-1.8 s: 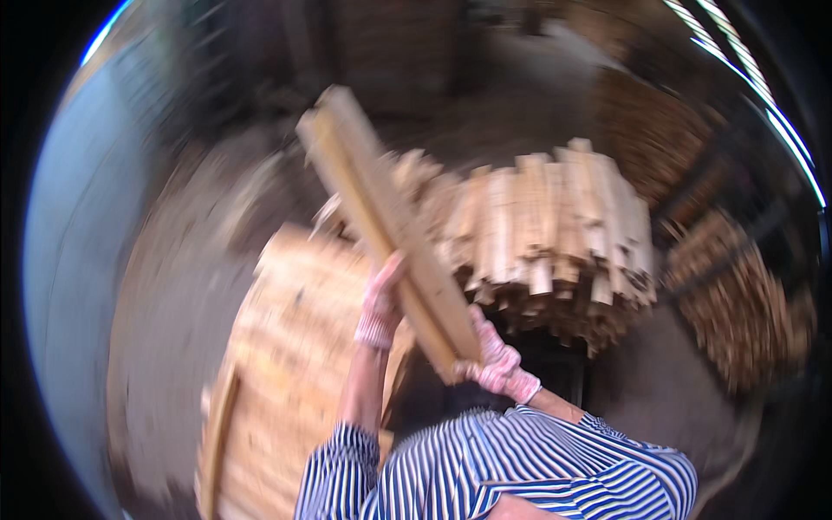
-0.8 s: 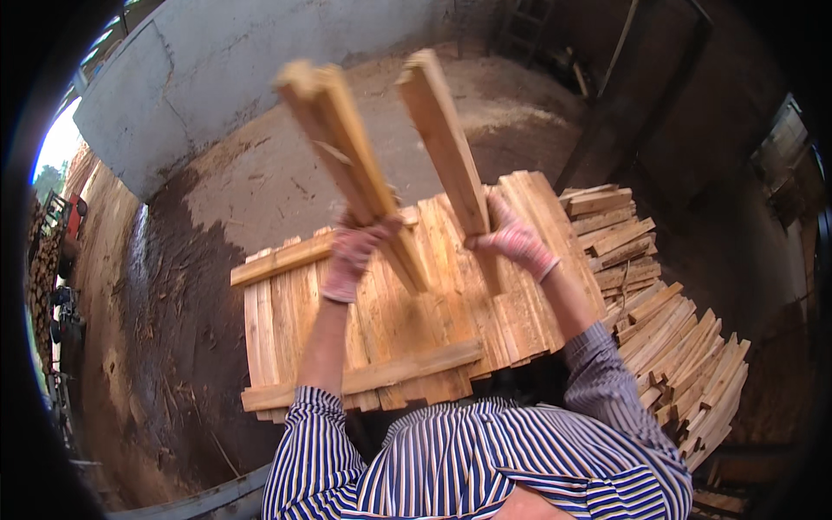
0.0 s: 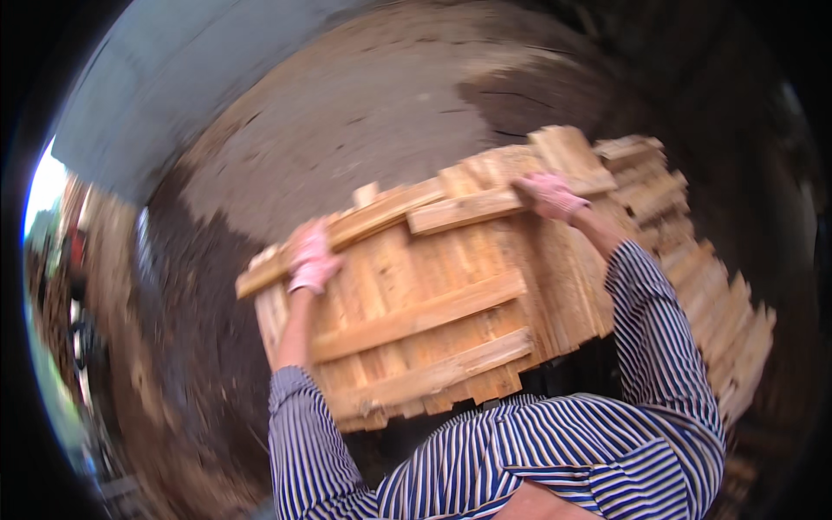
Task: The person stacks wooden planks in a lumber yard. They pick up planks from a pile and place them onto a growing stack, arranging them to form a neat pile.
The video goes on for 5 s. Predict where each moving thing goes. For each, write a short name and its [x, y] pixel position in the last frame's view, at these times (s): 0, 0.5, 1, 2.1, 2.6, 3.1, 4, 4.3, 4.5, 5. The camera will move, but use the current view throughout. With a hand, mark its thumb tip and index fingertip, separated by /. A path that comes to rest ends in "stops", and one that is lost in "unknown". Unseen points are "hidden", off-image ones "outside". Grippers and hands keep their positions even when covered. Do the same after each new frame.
pale wooden plank: [507, 201] [507, 185] [519, 158] stops
wide tan wooden plank: [416, 316] [416, 316] [408, 319] [572, 305] [572, 309] [571, 300] stops
small bundle of wooden planks: hidden hidden hidden hidden hidden [723, 325] [735, 339] [732, 341] [737, 329] [731, 322]
left hand: [354, 266]/[338, 231] [333, 249]/[325, 214] [421, 398]/[412, 360] [404, 367]/[395, 331] [478, 361]/[479, 320] [639, 350]/[639, 318] [724, 346]/[707, 343] [728, 349]/[713, 349] [735, 321]/[715, 326] [724, 319]/[716, 323]
right hand: [537, 197]/[517, 183] [535, 173]/[521, 163] [427, 324]/[411, 303] [581, 303]/[569, 291] [572, 288]/[571, 273] [726, 349]/[740, 358] [712, 358]/[716, 372] [705, 372]/[695, 390] [721, 355]/[709, 356] [724, 354]/[720, 374]

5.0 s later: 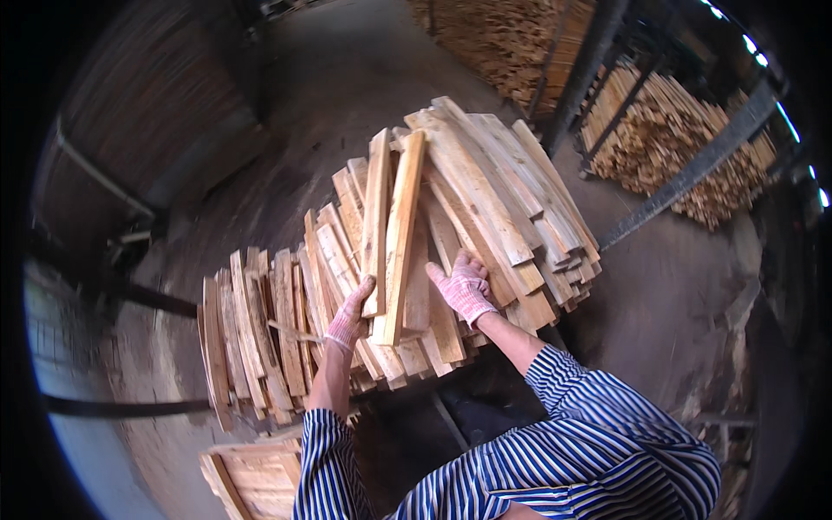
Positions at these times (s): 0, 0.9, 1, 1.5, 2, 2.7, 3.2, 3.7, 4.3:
small bundle of wooden planks: [395, 234] [450, 315] [443, 316] [291, 408] hidden outside hidden hidden hidden
large bundle of wooden planks: hidden hidden hidden hidden hidden hidden hidden [465, 244] [501, 236]
left hand: [377, 276]/[388, 275] [420, 316]/[439, 314] [427, 319]/[437, 319] [334, 472]/[288, 428] unknown
right hand: [437, 264]/[475, 251] [478, 294]/[464, 288] [456, 307]/[453, 301] [345, 447]/[326, 372] outside outside outside [469, 302]/[493, 265] [531, 240]/[545, 215]

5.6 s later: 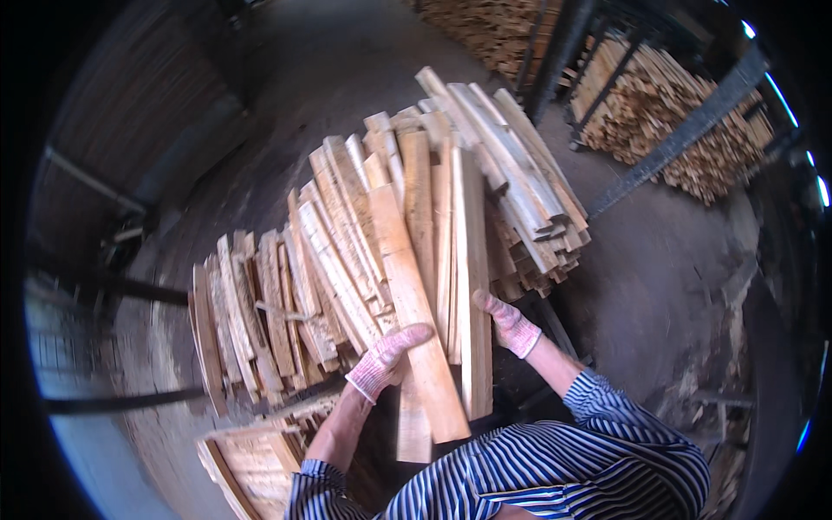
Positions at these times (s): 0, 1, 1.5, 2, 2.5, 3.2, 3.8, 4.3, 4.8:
large bundle of wooden planks: [435, 299] outside outside [293, 508] outside [268, 510] stops
narrow wooden slat: hidden hidden hidden outside outside [242, 517] [299, 313] stops
loose bunch of wooden planks: hidden hidden hidden hidden hidden hidden [362, 186] [399, 230] [393, 244]
right hand: [470, 296]/[460, 281] outside outside outside/[253, 512] outside outside/[312, 506] [431, 283]/[465, 250] [429, 295]/[459, 262] [432, 294]/[456, 260]

